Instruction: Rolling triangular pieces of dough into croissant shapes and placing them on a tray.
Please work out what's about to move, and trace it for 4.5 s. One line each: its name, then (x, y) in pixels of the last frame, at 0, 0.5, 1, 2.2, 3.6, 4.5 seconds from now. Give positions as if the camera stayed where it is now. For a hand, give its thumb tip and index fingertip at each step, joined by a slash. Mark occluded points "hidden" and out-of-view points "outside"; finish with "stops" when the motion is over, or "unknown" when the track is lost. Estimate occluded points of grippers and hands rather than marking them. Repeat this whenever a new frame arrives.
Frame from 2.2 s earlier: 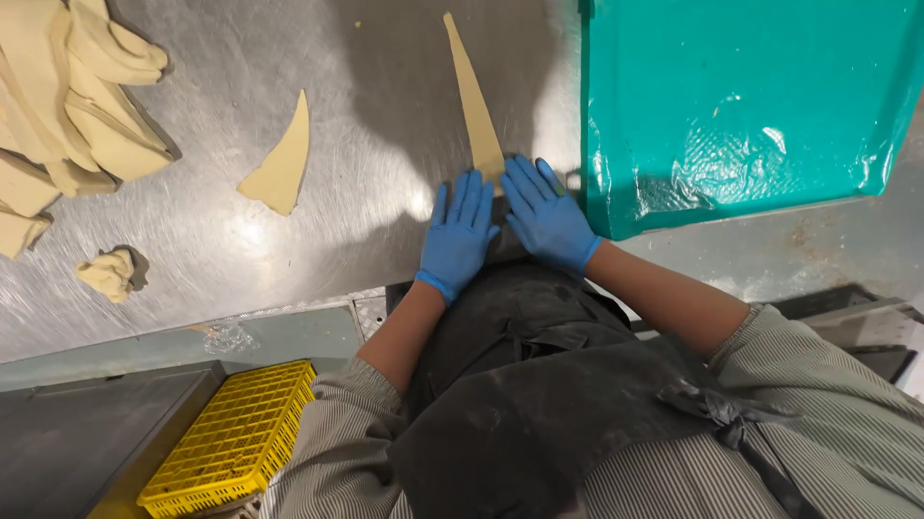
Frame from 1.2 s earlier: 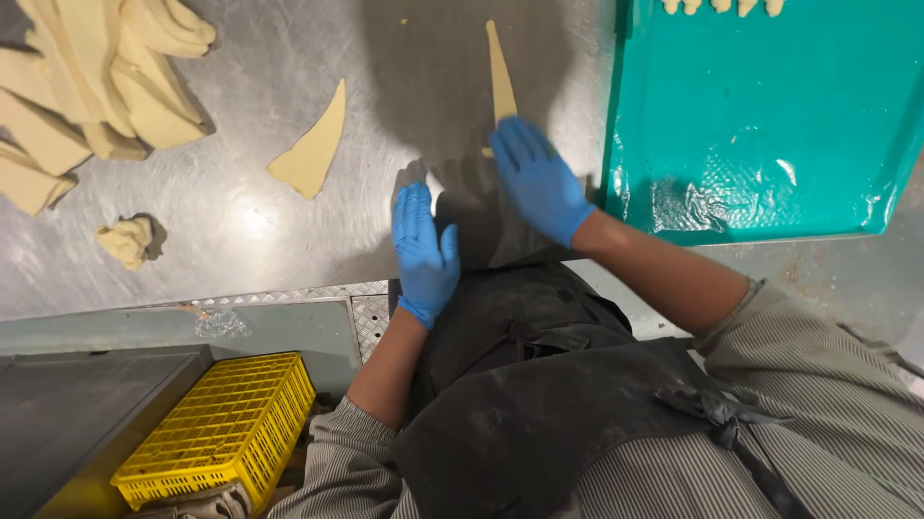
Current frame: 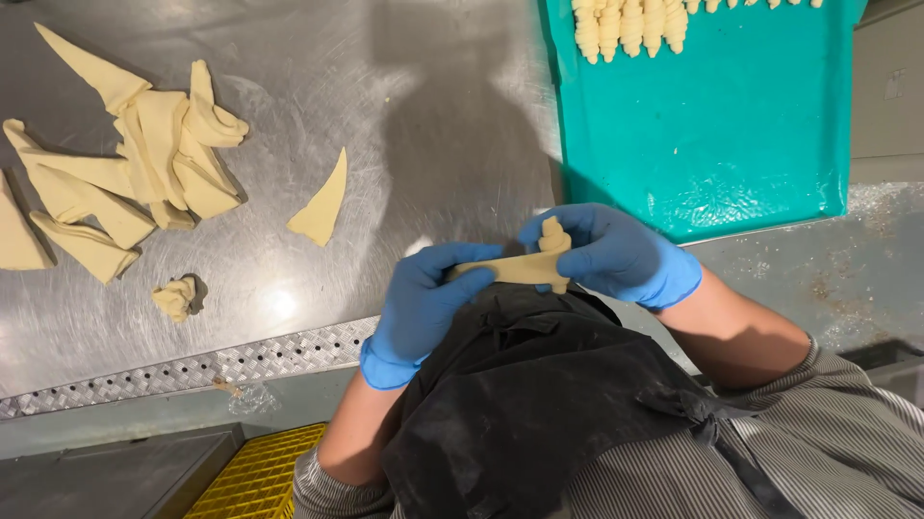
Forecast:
triangular dough piece: (543, 264) (544, 255) (555, 249) (552, 241) outside (676, 31)
triangular dough piece: (322, 208) (322, 208) (322, 208) (322, 208) (331, 203) (474, 190)
left hand: (486, 278)/(491, 256) (486, 270)/(490, 250) (479, 263)/(484, 241) (519, 248)/(522, 228) (328, 237)/(297, 218) (424, 255)/(413, 230)
right hand: (569, 266)/(534, 237) (569, 257)/(532, 230) (574, 254)/(534, 223) (577, 238)/(541, 218) (727, 11)/outside (466, 180)/(454, 180)

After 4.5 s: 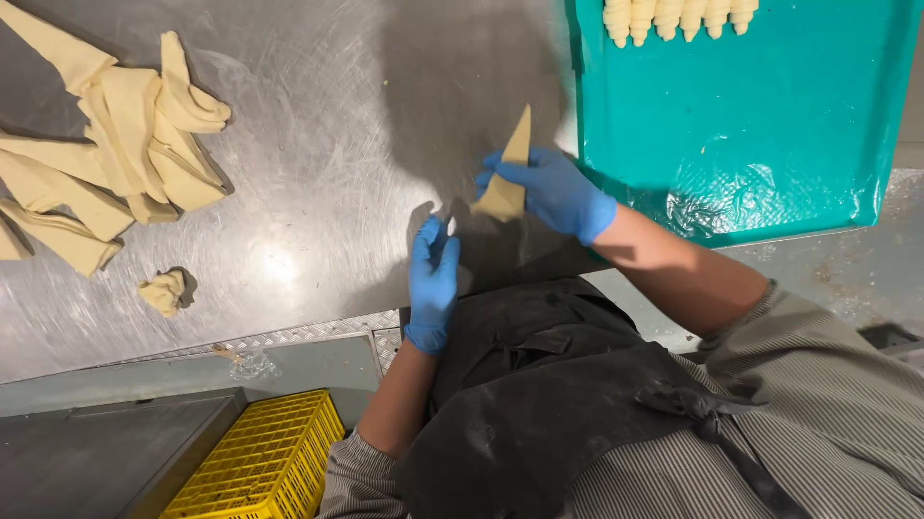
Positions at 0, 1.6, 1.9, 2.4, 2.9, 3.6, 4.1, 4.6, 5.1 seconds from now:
triangular dough piece: (508, 176) (486, 142) (498, 150) (498, 152) (485, 136) (484, 126) (472, 133) (481, 279) (459, 324)
left hand: (456, 243)/(444, 217) (521, 245)/(517, 202) (495, 230)/(502, 210) (500, 227)/(502, 210) (500, 229)/(494, 190) (449, 234)/(420, 197) (439, 230)/(409, 197) (432, 293)/(441, 277) (406, 325)/(420, 299)
right hand: (505, 167)/(489, 165) (507, 91)/(512, 86) (528, 223)/(523, 204) (533, 222)/(521, 203) (508, 235)/(506, 194) (494, 218)/(488, 175) (486, 166)/(477, 145) (511, 263)/(483, 242) (494, 318)/(471, 279)

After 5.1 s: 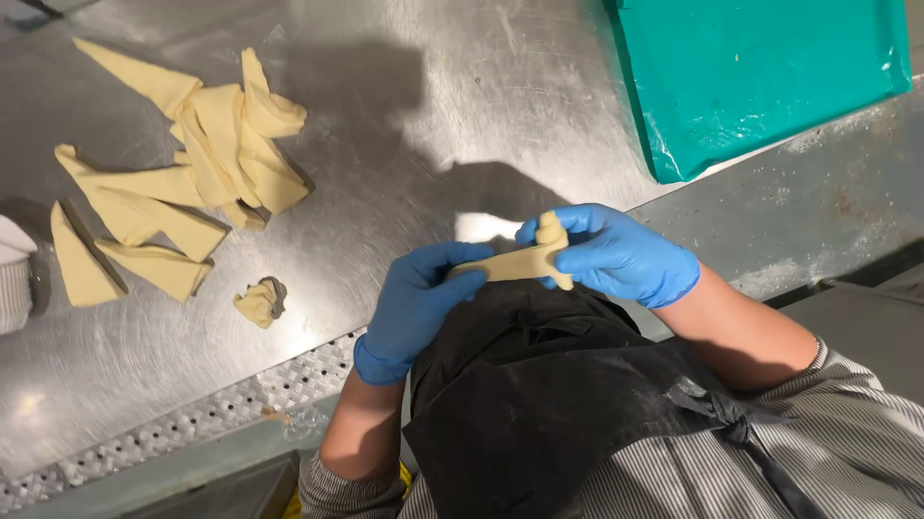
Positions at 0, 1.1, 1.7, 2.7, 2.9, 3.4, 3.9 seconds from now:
triangular dough piece: (539, 258) (562, 240) (568, 237) (619, 195) (620, 201) outside outside
left hand: (478, 278)/(486, 252) (478, 246)/(484, 231) (505, 241)/(510, 227) (588, 203)/(597, 186) (577, 214)/(567, 180) (542, 193)/(539, 173) (532, 204)/(532, 184)
right hand: (564, 259)/(532, 227) (582, 246)/(543, 209) (590, 247)/(556, 211) (643, 193)/(604, 175) (648, 176)/(607, 166) outside outside

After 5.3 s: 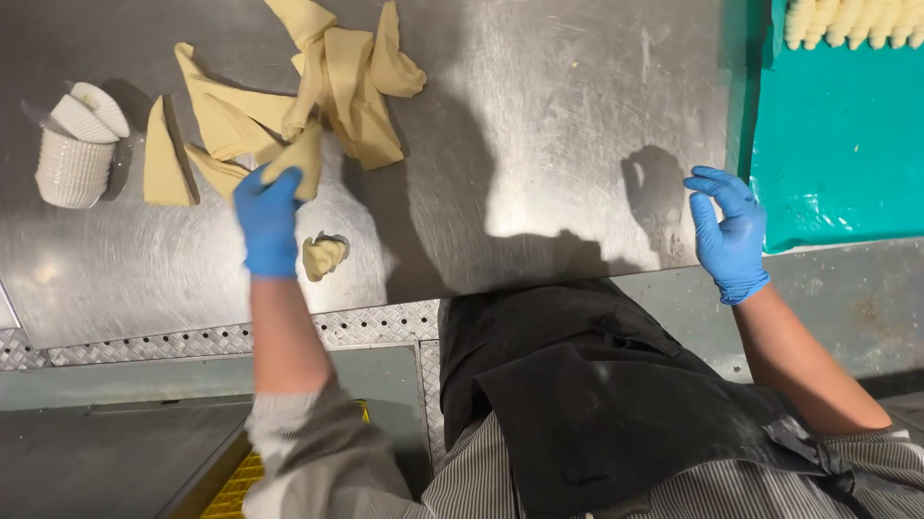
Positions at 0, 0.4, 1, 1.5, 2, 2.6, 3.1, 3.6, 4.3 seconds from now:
triangular dough piece: (296, 159) (480, 221) (556, 219) (648, 96) (571, 163) (602, 135) (602, 101) (596, 109) (603, 134)
triangular dough piece: (296, 161) (472, 225) (521, 233) (384, 157) (355, 180) stops
triangular dough piece: (296, 161) (472, 225) (521, 233) (384, 157) (355, 180) stops
left hand: (296, 174)/(295, 163) (468, 248)/(465, 221) (527, 254)/(532, 230) (355, 178)/(371, 169) (557, 179)/(563, 172) (583, 219)/(577, 178) (598, 248)/(601, 191) (602, 247)/(605, 193) (568, 213)/(567, 204)
right hand: (695, 197)/(689, 186) (538, 273)/(527, 227) (560, 264)/(564, 222) (658, 111)/(652, 109) (603, 191)/(603, 168) (591, 160)/(583, 153) (593, 72)/(584, 70) unknown

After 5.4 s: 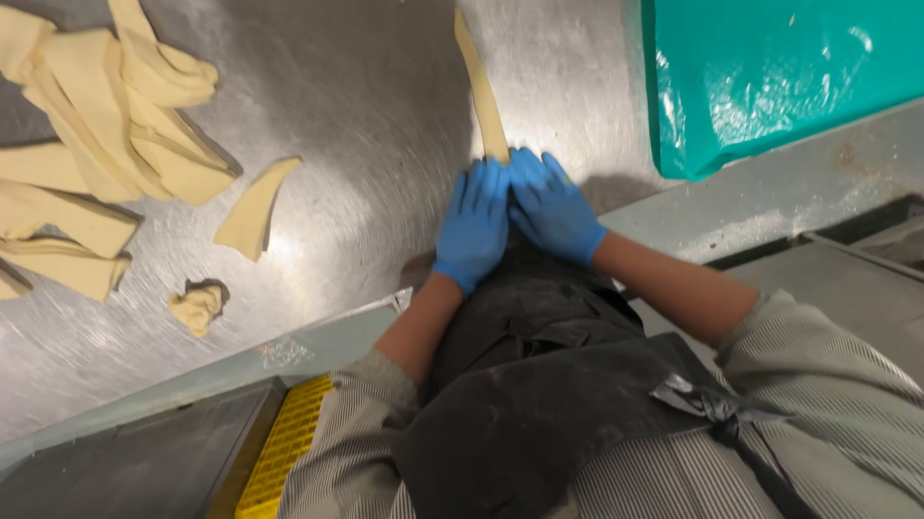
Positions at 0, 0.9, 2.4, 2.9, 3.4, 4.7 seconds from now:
triangular dough piece: (487, 115) (498, 241) (596, 362) (635, 341) (704, 317) outside
left hand: (503, 213)/(499, 172) (477, 255)/(468, 222) (499, 363)/(504, 334) (556, 340)/(561, 313) (609, 323)/(614, 301) (575, 260)/(568, 222)
right hand: (512, 213)/(507, 167) (507, 245)/(489, 219) (609, 365)/(575, 321) (650, 349)/(611, 305) (714, 315)/(669, 269) outside

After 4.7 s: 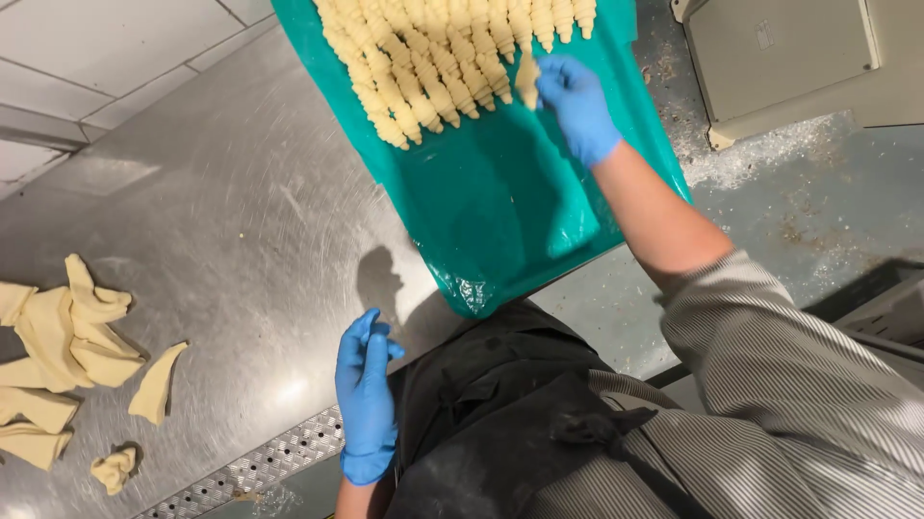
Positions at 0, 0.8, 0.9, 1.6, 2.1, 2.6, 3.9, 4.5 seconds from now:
triangular dough piece: (527, 79) (520, 65) (507, 67) hidden hidden hidden hidden hidden
triangular dough piece: (154, 386) (154, 386) (144, 414) (124, 445) outside (153, 391) (281, 272) (263, 247)
triangular dough piece: (154, 386) (154, 386) (145, 413) (167, 420) (162, 439) (212, 376) (206, 349) (206, 349)
left hand: (381, 338)/(377, 312) (275, 356)/(257, 343) (219, 379)/(191, 371) (227, 393)/(220, 386) (260, 418)/(252, 399) (204, 397)/(207, 385) (410, 347)/(392, 297) (409, 346)/(393, 296)
right hand: (536, 82)/(531, 69) (509, 82)/(523, 46) (519, 100)/(525, 72) (272, 407)/(250, 384) (268, 409)/(266, 380) (331, 309)/(330, 299) (345, 279)/(344, 269) (302, 185)/(308, 181)

